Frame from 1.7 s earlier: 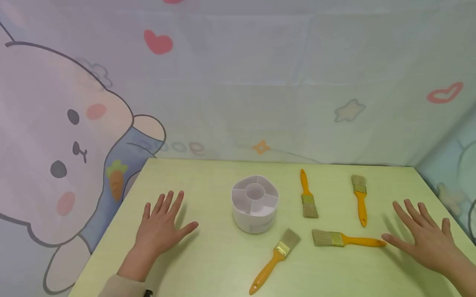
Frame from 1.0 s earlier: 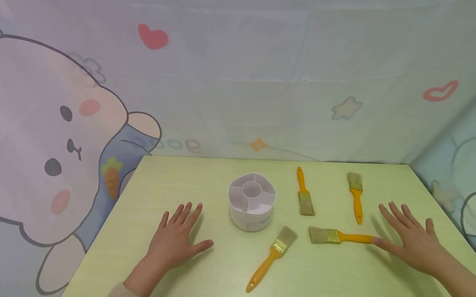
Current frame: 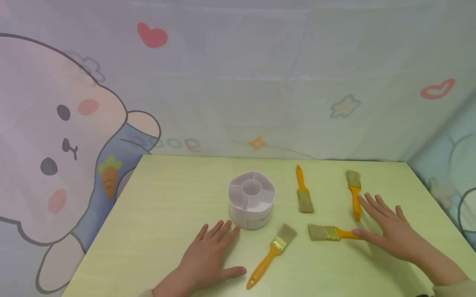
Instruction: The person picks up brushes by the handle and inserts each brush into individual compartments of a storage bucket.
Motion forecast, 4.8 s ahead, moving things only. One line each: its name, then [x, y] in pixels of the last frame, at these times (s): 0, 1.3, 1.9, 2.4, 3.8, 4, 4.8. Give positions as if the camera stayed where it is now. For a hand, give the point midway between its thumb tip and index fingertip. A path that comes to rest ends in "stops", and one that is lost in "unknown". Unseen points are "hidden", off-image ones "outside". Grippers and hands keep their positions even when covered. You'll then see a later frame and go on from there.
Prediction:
yellow-handled paintbrush: [273, 253] [273, 252] [277, 252] [278, 253] [275, 251] [270, 248] [245, 209]
left hand: [241, 241] [268, 251] [267, 248] [269, 246] [267, 245] [262, 241] [239, 209]
right hand: [347, 208] [315, 200] [307, 199] [304, 198] [298, 197] [294, 196] [274, 193]

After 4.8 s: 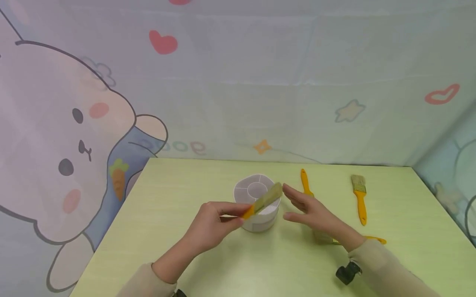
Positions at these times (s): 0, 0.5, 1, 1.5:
yellow-handled paintbrush: [251, 211] [246, 178] [242, 163] [243, 153]
left hand: [245, 211] [242, 183] [240, 166] [241, 156]
right hand: [279, 196] [272, 197] stops

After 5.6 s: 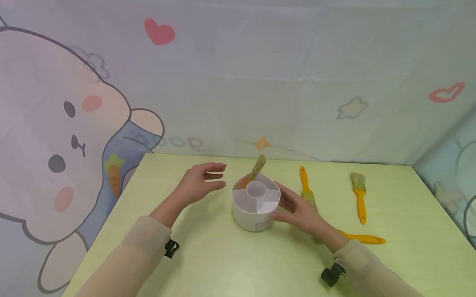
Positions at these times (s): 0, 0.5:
left hand: [225, 173] [226, 185]

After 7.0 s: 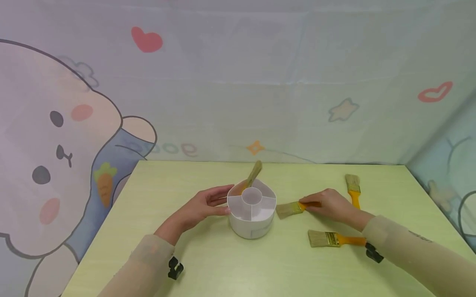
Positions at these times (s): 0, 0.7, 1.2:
yellow-handled paintbrush: [303, 205] [303, 191] [294, 175]
right hand: [298, 202] [299, 189] [289, 173]

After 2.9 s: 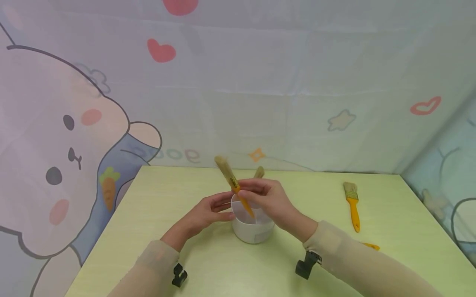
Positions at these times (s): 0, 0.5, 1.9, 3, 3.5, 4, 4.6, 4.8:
yellow-handled paintbrush: [237, 189] [237, 199] [232, 208] [237, 210] stops
right hand: [236, 187] [236, 195] [234, 205] [254, 191] [280, 187] [303, 189] [313, 198] [316, 203]

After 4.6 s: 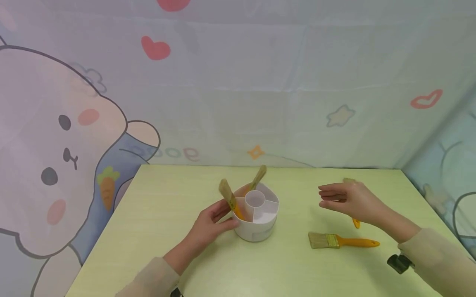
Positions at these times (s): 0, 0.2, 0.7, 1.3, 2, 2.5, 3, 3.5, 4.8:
yellow-handled paintbrush: [343, 241] [343, 241] [343, 241] [343, 241] [334, 238] [332, 236] [326, 233] [315, 219] [249, 175]
right hand: [313, 195] [316, 200] [322, 209] [326, 228] [329, 235] [330, 233] [327, 230] [320, 216] [255, 174]

